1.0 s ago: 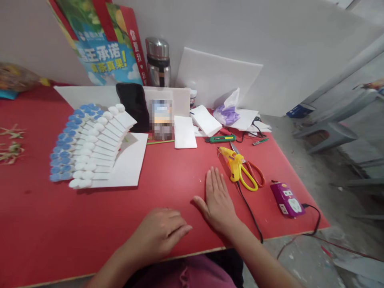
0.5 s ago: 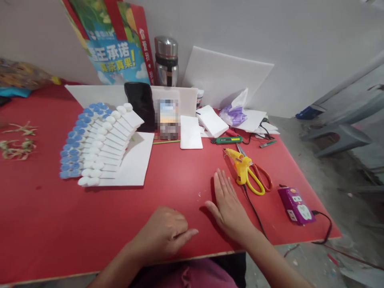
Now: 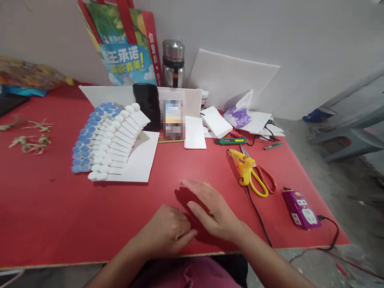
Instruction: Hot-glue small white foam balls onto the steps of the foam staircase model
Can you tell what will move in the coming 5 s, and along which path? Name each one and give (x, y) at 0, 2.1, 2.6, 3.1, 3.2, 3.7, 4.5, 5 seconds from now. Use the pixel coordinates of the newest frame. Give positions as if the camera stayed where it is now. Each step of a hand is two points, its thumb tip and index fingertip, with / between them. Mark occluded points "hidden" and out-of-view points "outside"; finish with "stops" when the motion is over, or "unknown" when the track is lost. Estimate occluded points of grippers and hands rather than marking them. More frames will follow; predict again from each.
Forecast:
stack of white tissues: (194, 133) (194, 133) (194, 133) (194, 133) (194, 133) (194, 133) (190, 133) (202, 128)
left hand: (197, 229)/(187, 238) (192, 188)/(201, 187) (193, 188)/(200, 186) (183, 189)/(194, 182) (179, 184)/(196, 176) (178, 177)/(192, 165) (183, 180)/(194, 174) (178, 173)/(188, 163)
right hand: (189, 201)/(181, 180) (205, 211)/(225, 190) unknown

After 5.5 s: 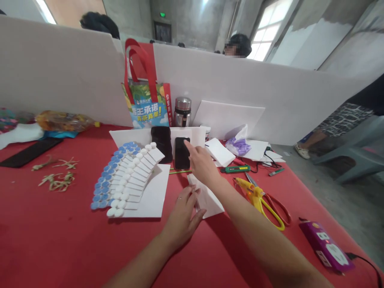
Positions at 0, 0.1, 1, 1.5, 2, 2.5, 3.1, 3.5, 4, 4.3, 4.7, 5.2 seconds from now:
large smartphone in black case: (161, 144) (161, 144) (166, 137) (207, 197) (195, 186) (196, 186) (195, 186) (197, 185) stops
left hand: (203, 210)/(202, 192) (202, 210)/(202, 192) (201, 207)/(202, 193) (196, 183)/(220, 195) (183, 180)/(204, 182) (183, 180)/(202, 179) (183, 181)/(200, 179) (184, 182)/(202, 181) stops
right hand: (193, 157)/(185, 144) (186, 148)/(180, 137) (173, 123)/(172, 122) (221, 168)/(224, 169) unknown

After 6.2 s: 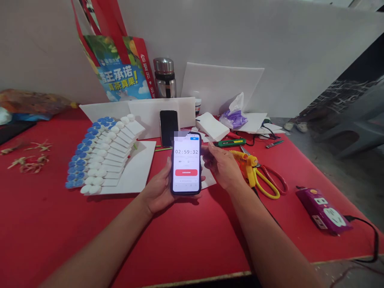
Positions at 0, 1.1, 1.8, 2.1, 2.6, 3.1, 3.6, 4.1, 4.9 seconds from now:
large smartphone in black case: (187, 164) (203, 146) (153, 84) (145, 97) (142, 115) (147, 120) stops
left hand: (172, 158)/(196, 161) (175, 158)/(199, 168) (176, 159)/(197, 169) (177, 160)/(197, 170) (177, 160)/(197, 169) (176, 159)/(198, 170) (176, 159)/(197, 170) (180, 161)/(194, 169) (181, 173)/(181, 155)
right hand: (207, 142)/(199, 149) (221, 133)/(219, 143) (165, 73)/(161, 83) (155, 84)/(153, 93) (146, 99)/(150, 107) (152, 103)/(153, 107) (149, 100)/(153, 105) (176, 121)/(174, 122) (192, 180)/(195, 175)

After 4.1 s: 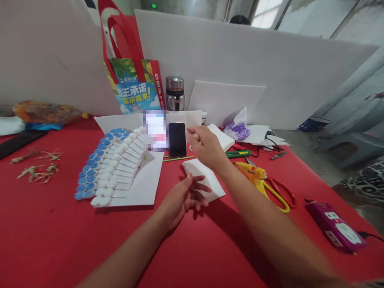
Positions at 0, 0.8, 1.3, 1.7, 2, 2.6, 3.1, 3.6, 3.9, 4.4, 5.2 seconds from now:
single white tissue sheet: hidden hidden (206, 166) (210, 196) (210, 203) (214, 191) (212, 193) (214, 196) (214, 194) (216, 191) (216, 196)
left hand: (192, 172)/(205, 180) (194, 184)/(193, 165) (190, 175)/(184, 158) (197, 178)/(190, 165) (201, 181)/(195, 170) (194, 178)/(195, 174) (188, 177)/(196, 174) (201, 180)/(198, 192) (201, 179)/(199, 189) (194, 185)/(199, 178) (195, 185)/(200, 180)
right hand: (188, 133)/(186, 134) (201, 191)/(204, 187) (215, 176)/(214, 176) (216, 177)/(214, 181) (204, 189)/(200, 181) (213, 177)/(207, 172) (215, 179)/(210, 180) (215, 181)/(210, 182) (208, 184)/(203, 178) (218, 182)/(211, 177) (227, 162)/(218, 165)

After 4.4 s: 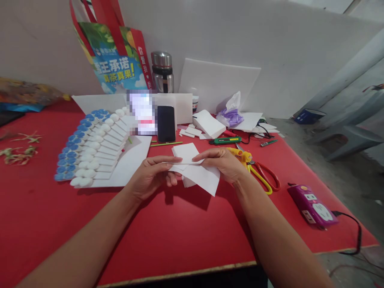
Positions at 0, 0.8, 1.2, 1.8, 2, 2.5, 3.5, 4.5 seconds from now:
single white tissue sheet: (198, 174) (198, 178) (197, 177) (198, 181) (204, 187) (207, 188) (183, 169) (183, 167)
left hand: (175, 167)/(182, 161) (176, 167)/(183, 163) (181, 169)/(183, 168) (179, 169)/(180, 168) (185, 174)/(184, 175) (185, 173)/(183, 175) (184, 168)/(180, 169) (182, 164)/(180, 167)
right hand: (200, 165)/(194, 160) (210, 144)/(202, 148) (188, 172)/(185, 172) (193, 162)/(186, 155) (180, 171)/(175, 172) (180, 175)/(185, 183) (185, 172)/(192, 178) (185, 169)/(189, 174)

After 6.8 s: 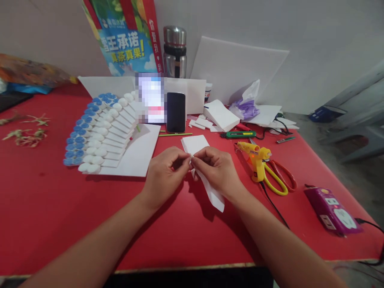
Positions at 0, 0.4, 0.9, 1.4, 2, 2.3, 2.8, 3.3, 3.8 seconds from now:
single white tissue sheet: (210, 189) (209, 188) (209, 185) (212, 187) (215, 191) (213, 189) (210, 180) (210, 184) (208, 189)
left hand: (188, 159)/(190, 162) (190, 159)/(195, 162) (190, 159)/(196, 159) (194, 158)/(193, 154) (191, 156)/(193, 157) (191, 156)/(193, 157) (193, 153)/(190, 153) (191, 156)/(191, 156) (189, 158)/(196, 157)
right hand: (189, 158)/(194, 165) (191, 157)/(197, 161) (193, 156)/(198, 160) (194, 157)/(198, 160) (194, 157)/(196, 162) (193, 157)/(198, 162) (195, 153)/(194, 158) (190, 156)/(197, 161) (192, 154)/(195, 161)

